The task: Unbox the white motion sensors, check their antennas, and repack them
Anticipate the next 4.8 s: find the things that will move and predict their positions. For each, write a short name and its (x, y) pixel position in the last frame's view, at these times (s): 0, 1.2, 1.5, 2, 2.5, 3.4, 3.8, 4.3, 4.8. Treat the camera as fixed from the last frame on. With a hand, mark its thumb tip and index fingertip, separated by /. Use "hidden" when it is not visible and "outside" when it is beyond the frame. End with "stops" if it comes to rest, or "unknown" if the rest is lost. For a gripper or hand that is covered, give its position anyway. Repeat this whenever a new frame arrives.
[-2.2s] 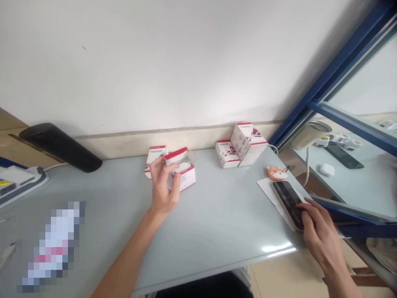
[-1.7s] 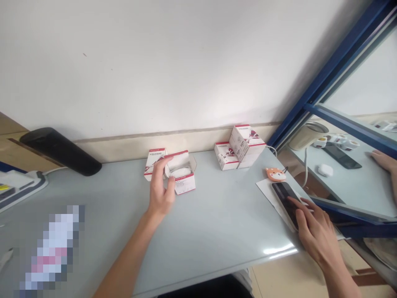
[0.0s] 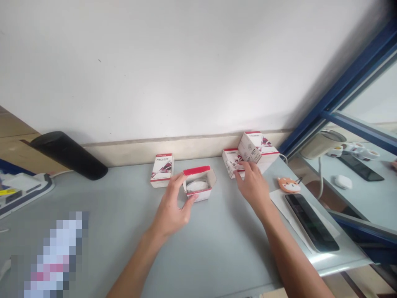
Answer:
left hand: (192, 194)/(188, 175) (196, 194)/(204, 185) stops
right hand: (238, 171)/(238, 164) (271, 202)/(263, 197) (323, 229)/(305, 217) (344, 236)/(313, 222) (335, 231)/(311, 223) (330, 228)/(310, 220) (331, 230)/(309, 215) (325, 224)/(306, 212) (335, 226)/(310, 219)

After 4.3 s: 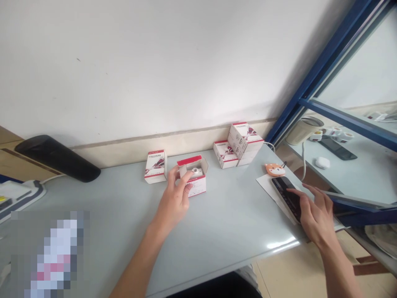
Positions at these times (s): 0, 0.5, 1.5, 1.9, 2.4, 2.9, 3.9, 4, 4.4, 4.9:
red and white sensor box: (193, 176) (193, 176) (193, 176) (194, 177) (193, 177) (193, 177) (198, 182) (198, 182) (200, 181) (196, 180)
left hand: (187, 184)/(194, 173) (187, 185)/(194, 174) (187, 185)/(195, 174) (187, 185)/(195, 174) (187, 185)/(195, 174) (187, 185)/(195, 175) (189, 188)/(190, 174) (189, 188)/(189, 174) (195, 189)/(188, 170) (193, 191)/(184, 172)
right hand: (304, 200)/(290, 193) (313, 201)/(294, 198) (311, 201)/(293, 200) (311, 201)/(291, 198) (310, 201)/(292, 197) (318, 205)/(298, 204) (228, 154)/(225, 150) (229, 154)/(225, 153) (217, 186)/(203, 182) (200, 190)/(182, 178)

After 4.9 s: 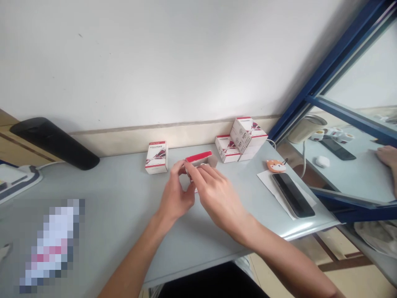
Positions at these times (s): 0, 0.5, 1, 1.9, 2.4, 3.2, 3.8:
red and white sensor box: (198, 171) (199, 171) (197, 169) (202, 173) (200, 174) (126, 158) (128, 160)
left hand: (194, 182)/(187, 162) (193, 180)/(192, 162) (194, 169)/(195, 153) (200, 179)/(205, 171) (199, 178)/(196, 166) (135, 169)/(111, 161) (132, 171)/(122, 161)
right hand: (202, 180)/(185, 168) (209, 185)/(194, 172) (208, 178)/(200, 171) unknown

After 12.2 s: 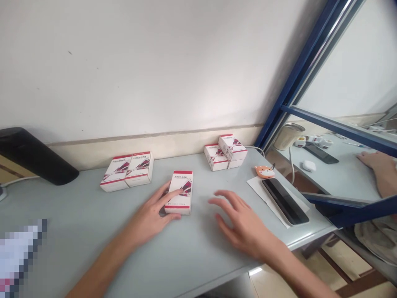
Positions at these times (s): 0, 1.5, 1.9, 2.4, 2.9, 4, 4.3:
red and white sensor box: (180, 192) (173, 185) (183, 184) (179, 182) (177, 180) (173, 185) (173, 183)
left hand: (178, 211)/(181, 190) (152, 184)/(155, 178) (178, 199)/(174, 175) (178, 182)/(179, 172) (166, 175)/(174, 165) (178, 190)/(163, 186) (179, 190)/(162, 189)
right hand: (221, 215)/(211, 201) (205, 166)/(198, 170) (209, 163)/(202, 165) (218, 172)/(208, 166) (305, 227)/(303, 214) (191, 187)/(185, 183) (193, 178)/(191, 176)

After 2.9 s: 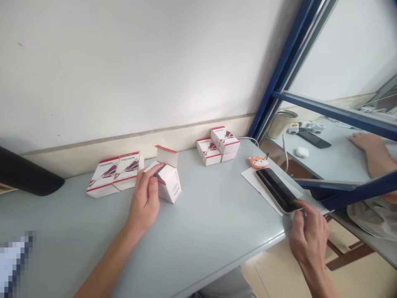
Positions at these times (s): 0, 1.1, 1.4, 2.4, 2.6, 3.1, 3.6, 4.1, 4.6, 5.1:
red and white sensor box: (166, 181) (160, 188) (162, 186) (172, 184) (173, 179) (172, 179) (161, 184) (181, 189) stops
white motion sensor in clear plastic bag: hidden hidden (163, 186) (179, 179) (182, 174) (189, 160) (202, 148) (185, 162) (169, 179) (169, 176)
left hand: (154, 178)/(162, 165) (168, 192)/(150, 190) (169, 192)/(150, 193) (171, 197)/(164, 174) (170, 194)/(158, 170) (166, 190)/(165, 166) (157, 186)/(158, 172) (162, 187)/(163, 173) (138, 175)/(170, 176) (152, 176)/(166, 172)
right hand: (298, 215)/(297, 202) (179, 188)/(173, 185) (183, 179)/(180, 176) (184, 171)/(183, 173) (189, 166)/(187, 167) (199, 148)/(199, 153) (219, 136)/(218, 144) (204, 145)/(202, 154) (189, 159)/(191, 167) (200, 146)/(201, 149)

